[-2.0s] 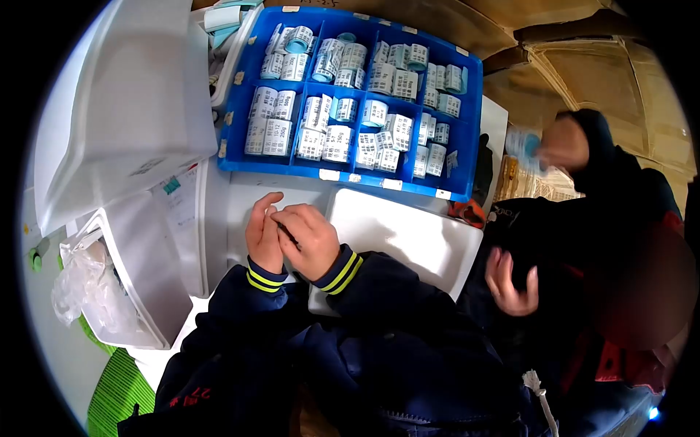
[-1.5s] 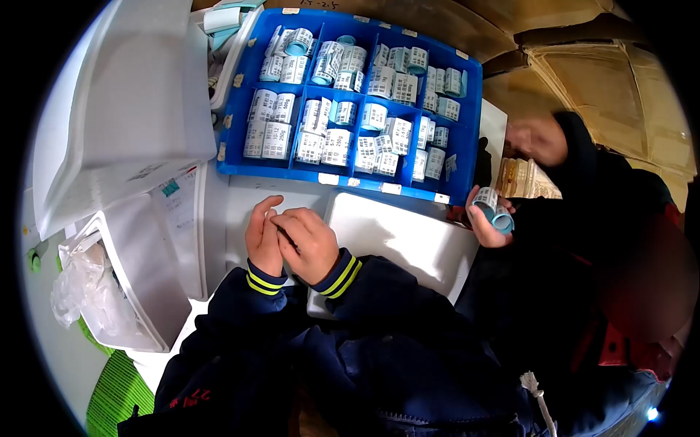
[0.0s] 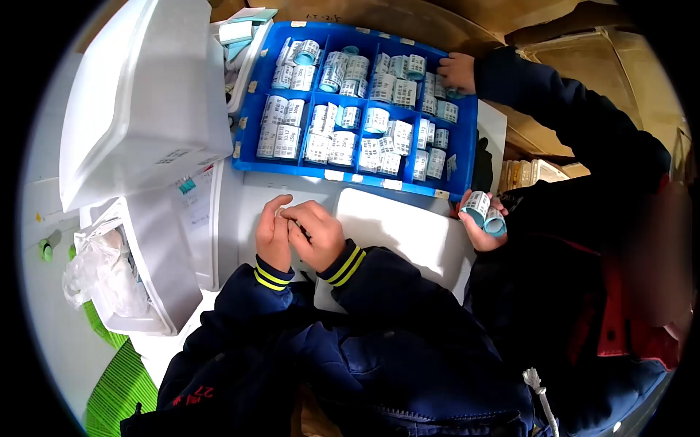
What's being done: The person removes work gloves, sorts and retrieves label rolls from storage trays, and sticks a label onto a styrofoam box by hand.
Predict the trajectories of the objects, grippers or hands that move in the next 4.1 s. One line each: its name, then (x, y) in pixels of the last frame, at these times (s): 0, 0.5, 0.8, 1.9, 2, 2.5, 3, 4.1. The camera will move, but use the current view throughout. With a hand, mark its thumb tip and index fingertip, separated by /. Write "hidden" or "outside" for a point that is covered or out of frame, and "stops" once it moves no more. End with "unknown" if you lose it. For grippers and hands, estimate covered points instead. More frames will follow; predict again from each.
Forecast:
left hand: (282, 216)/(289, 199) (279, 211)/(289, 198) (283, 211)/(294, 199) (311, 230)/(323, 224) (310, 229)/(323, 222) (316, 226)/(329, 220) (345, 254)/(364, 244) (353, 249)/(367, 239)
right hand: (295, 225)/(289, 215) (297, 221)/(290, 211) (447, 200)/(411, 175) (477, 180)/(469, 171) (480, 176)/(472, 169) (482, 174)/(468, 171) (368, 171)/(368, 171) (426, 183)/(402, 174)

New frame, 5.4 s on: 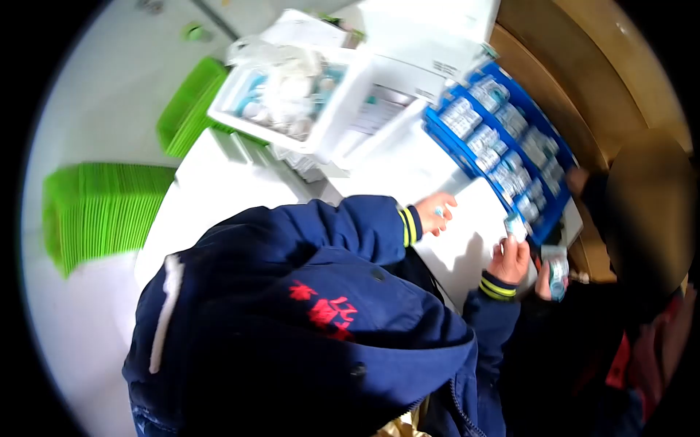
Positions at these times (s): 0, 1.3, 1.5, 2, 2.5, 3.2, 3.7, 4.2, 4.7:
white label roll with blue backing: (515, 227) (478, 157) (477, 148) (504, 148) (516, 190) (509, 184) (517, 195) (520, 220) (514, 195)
foam box filled with label scraps and plastic: (290, 98) (287, 103) (281, 97) outside outside (359, 2) (353, 3) stops
flat white foam lid: (306, 31) (306, 31) (306, 31) (306, 31) (306, 31) (306, 31) (306, 31) (306, 31) (285, 49)
small blue backing paper scrap: (440, 211) (413, 177) stops
left hand: (446, 216)/(457, 209) (256, 162)/(261, 125) (242, 145)/(246, 129) (255, 18)/(264, 5) (324, 4)/outside (328, 16)/(338, 17) (318, 16)/(334, 9) (327, 112)/(330, 103) (273, 70)/(274, 79)
right hand: (511, 239)/(512, 237) (479, 170)/(480, 174) (478, 159)/(480, 163) (505, 158)/(505, 165) (514, 198)/(513, 205) (504, 192)/(506, 197) (511, 204)/(512, 208) (517, 230)/(517, 235) (512, 206)/(511, 211)

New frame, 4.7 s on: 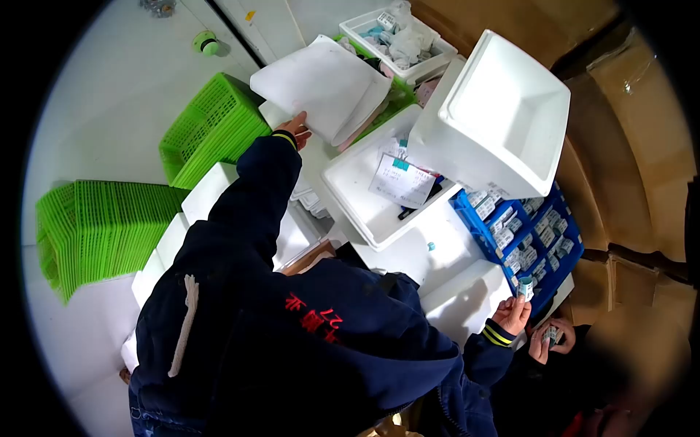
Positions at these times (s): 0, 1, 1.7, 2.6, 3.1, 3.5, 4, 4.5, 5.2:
white label roll with blue backing: (525, 288) (523, 300) (508, 348) (466, 254) (401, 221) (438, 229) (474, 304) (432, 308) (413, 378)
flat white foam lid: (317, 87) (395, 32) (379, 35) stops
left hand: (303, 113)/(301, 121) (378, 53)/(374, 47) (490, 342)/(507, 339) (457, 253)/(461, 260) (395, 211)/(404, 219) (412, 225)/(418, 226) (470, 312)/(470, 312) (438, 317)/(437, 315) (418, 376)/(412, 378)
right hand: (521, 298)/(520, 301) (516, 308)/(514, 313) (497, 353)/(500, 353) (491, 267)/(479, 246) (411, 229)/(409, 221) (449, 241)/(445, 238) (481, 316)/(487, 302) (442, 320)/(444, 310) (422, 372)/(416, 373)

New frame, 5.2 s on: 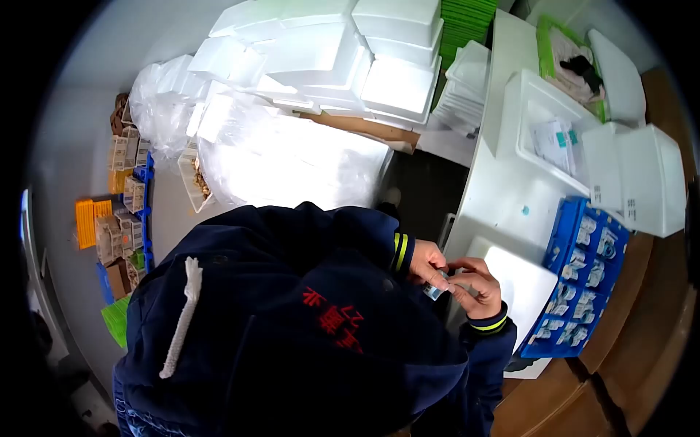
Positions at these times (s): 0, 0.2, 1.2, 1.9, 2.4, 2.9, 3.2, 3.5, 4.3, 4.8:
white label roll with blue backing: (436, 285) (436, 212) (237, 67) (241, 87) (295, 44) (285, 32) (288, 29) (293, 25) (311, 16) outside
empty white foam box: (312, 49) (312, 49) (300, 65) (340, 82) (352, 103) (348, 83) (351, 82) (356, 78) (374, 76) (464, 13)
small printed label sticker: hidden (471, 218) (360, 45) (372, 14) (421, 37) (392, 81) (390, 86) (398, 84) (418, 78) hidden
left hand: (446, 287)/(429, 287) (441, 208)/(430, 218) (240, 66)/(241, 67) (242, 89)/(248, 88) (293, 51)/(300, 51) (283, 39)/(289, 39) (286, 36)/(292, 36) (291, 32)/(297, 33) (311, 22)/(315, 23) outside
right hand: (452, 288)/(452, 280) (477, 227)/(478, 222) (339, 64)/(362, 55) (362, 68)/(381, 25) (414, 62)/(423, 41) (403, 77)/(403, 76) (397, 82)/(402, 81) (404, 82)/(408, 78) (419, 72)/(439, 61) (495, 56)/(501, 30)

